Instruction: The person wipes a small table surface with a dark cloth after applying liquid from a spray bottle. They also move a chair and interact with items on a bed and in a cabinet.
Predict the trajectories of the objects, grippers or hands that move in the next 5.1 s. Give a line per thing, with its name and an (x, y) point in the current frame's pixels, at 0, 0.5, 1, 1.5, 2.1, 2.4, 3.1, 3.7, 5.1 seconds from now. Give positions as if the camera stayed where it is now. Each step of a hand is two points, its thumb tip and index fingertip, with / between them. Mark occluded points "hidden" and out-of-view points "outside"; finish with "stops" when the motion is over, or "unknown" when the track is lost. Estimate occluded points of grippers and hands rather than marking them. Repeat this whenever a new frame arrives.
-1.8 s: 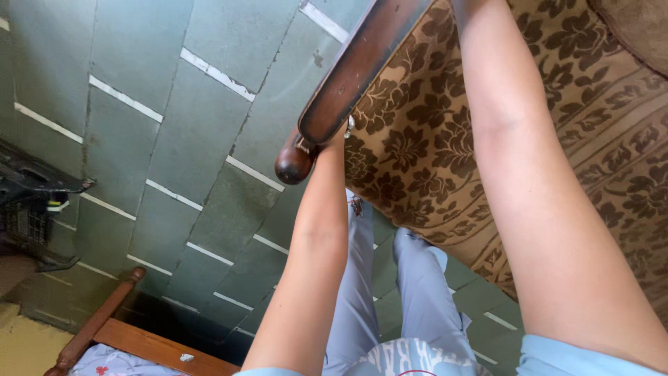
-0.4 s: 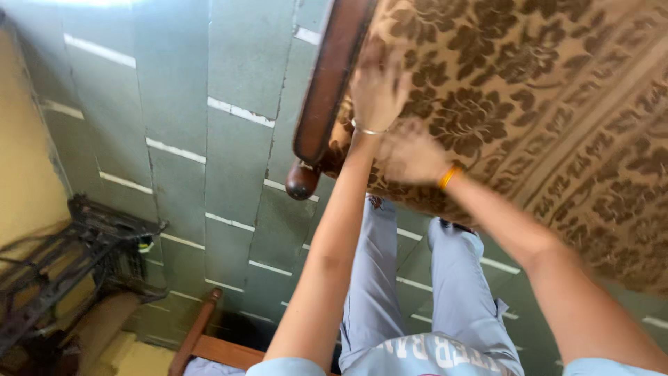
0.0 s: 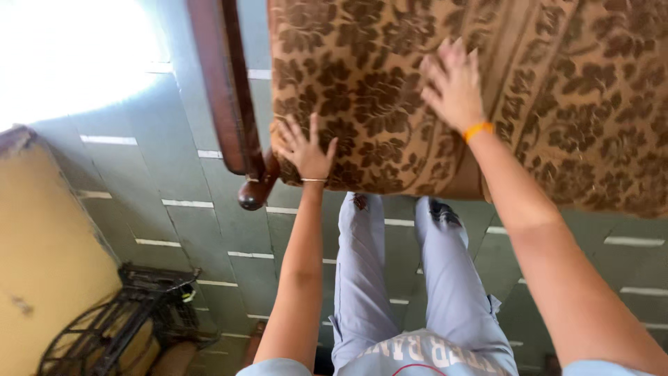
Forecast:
left hand: (336, 134)/(312, 111) (437, 141)/(440, 111) (455, 234)/(475, 210) (460, 248)/(477, 215) (571, 251)/(613, 216) (488, 310)/(491, 290) (158, 343)/(101, 332) outside unknown
right hand: (408, 123)/(402, 96) (469, 169)/(462, 139) (484, 229)/(479, 208) (502, 221)/(518, 191) (629, 231)/outside (565, 297)/(610, 255) (207, 263)/(227, 220) (30, 55)/(82, 23) outside

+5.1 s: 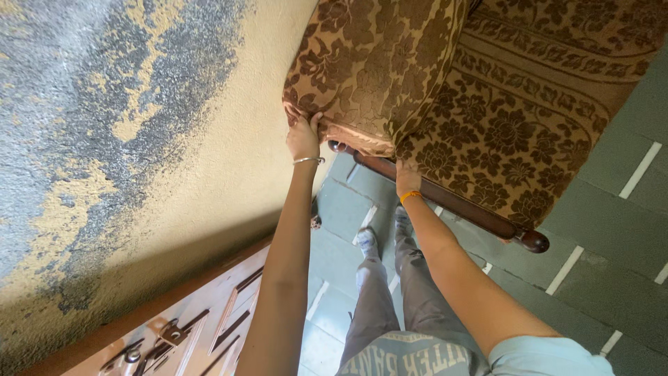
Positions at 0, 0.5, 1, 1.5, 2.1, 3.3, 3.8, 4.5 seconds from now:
brown floral sofa backrest cover: (376, 68) (382, 39) (379, 23) (358, 51) (364, 49) outside outside outside
left hand: (320, 110)/(305, 124) (318, 125)/(307, 135) (311, 123)/(302, 132) (285, 120)/(272, 98) (329, 117)/(326, 85) (315, 74)/(294, 66) (333, 76)/(310, 66) outside
right hand: (401, 168)/(400, 156) (397, 177)/(400, 165) (319, 137)/(304, 93) (308, 144)/(314, 99) (334, 124)/(336, 102) (314, 73)/(306, 45) (393, 95)/(401, 61) outside

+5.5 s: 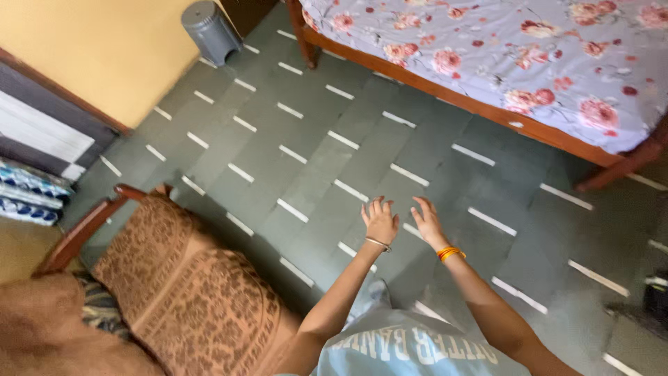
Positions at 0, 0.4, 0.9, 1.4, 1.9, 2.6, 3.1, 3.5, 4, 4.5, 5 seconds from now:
small dark trinket: hidden hidden hidden hidden hidden hidden (359, 5) outside outside outside outside
left hand: (395, 219)/(388, 203) (380, 148)/(377, 136) (349, 76)/(347, 67) (331, 19)/(331, 13) (349, 8)/(351, 4) (374, 23)/(375, 28) (363, 1)/(365, 1) outside outside outside outside
right hand: (409, 206)/(411, 194) (393, 139)/(396, 130) (359, 63)/(361, 58) (339, 22)/(342, 19) (372, 9)/(378, 7) (402, 24)/(404, 25) (374, 3)/outside outside outside outside outside

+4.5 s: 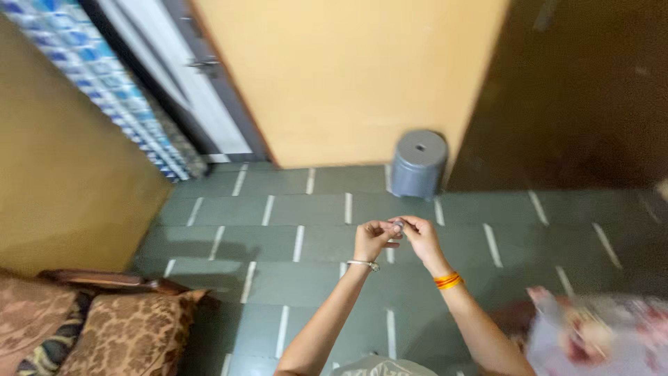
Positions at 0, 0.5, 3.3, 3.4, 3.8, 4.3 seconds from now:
small dark trinket: (398, 227) (305, 121) hidden hidden hidden hidden
left hand: (397, 229)/(396, 229) (303, 123)/(304, 123) outside outside (182, 120)/(176, 122) (204, 313)/(202, 321)
right hand: (403, 226)/(397, 222) (309, 119)/(307, 116) unknown

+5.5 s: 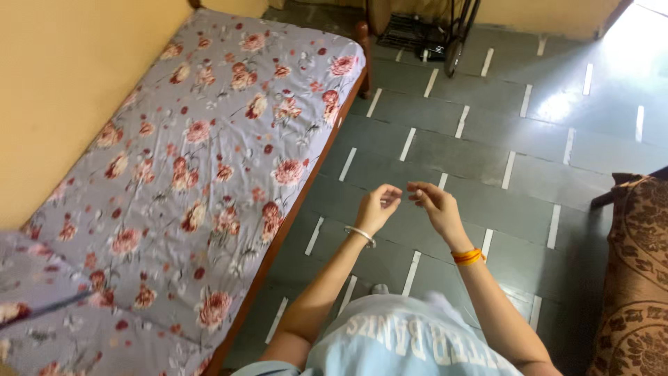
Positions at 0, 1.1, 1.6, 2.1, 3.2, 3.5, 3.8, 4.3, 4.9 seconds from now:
left hand: (400, 198)/(400, 192) outside outside outside outside outside outside outside outside
right hand: (419, 189)/(411, 183) outside outside outside outside outside outside outside outside

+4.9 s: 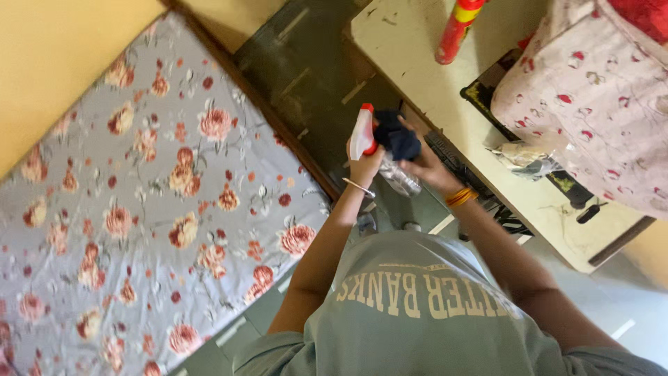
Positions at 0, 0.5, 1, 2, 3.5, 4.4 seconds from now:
clear spray bottle with red and white nozzle: (380, 157) (380, 170) (392, 153) (342, 76) outside outside
dark navy cloth: (397, 137) (467, 128) (473, 132) (412, 57) (392, 25) (422, 44)
left hand: (385, 142)/(373, 118) (409, 151)/(398, 143) (428, 124)/(420, 119) (372, 43)/(364, 40) outside outside
right hand: (407, 157)/(404, 130) (459, 138)/(475, 118) (459, 140)/(473, 120) (399, 67)/(412, 45) (379, 25)/(391, 15) (408, 42)/(428, 37)

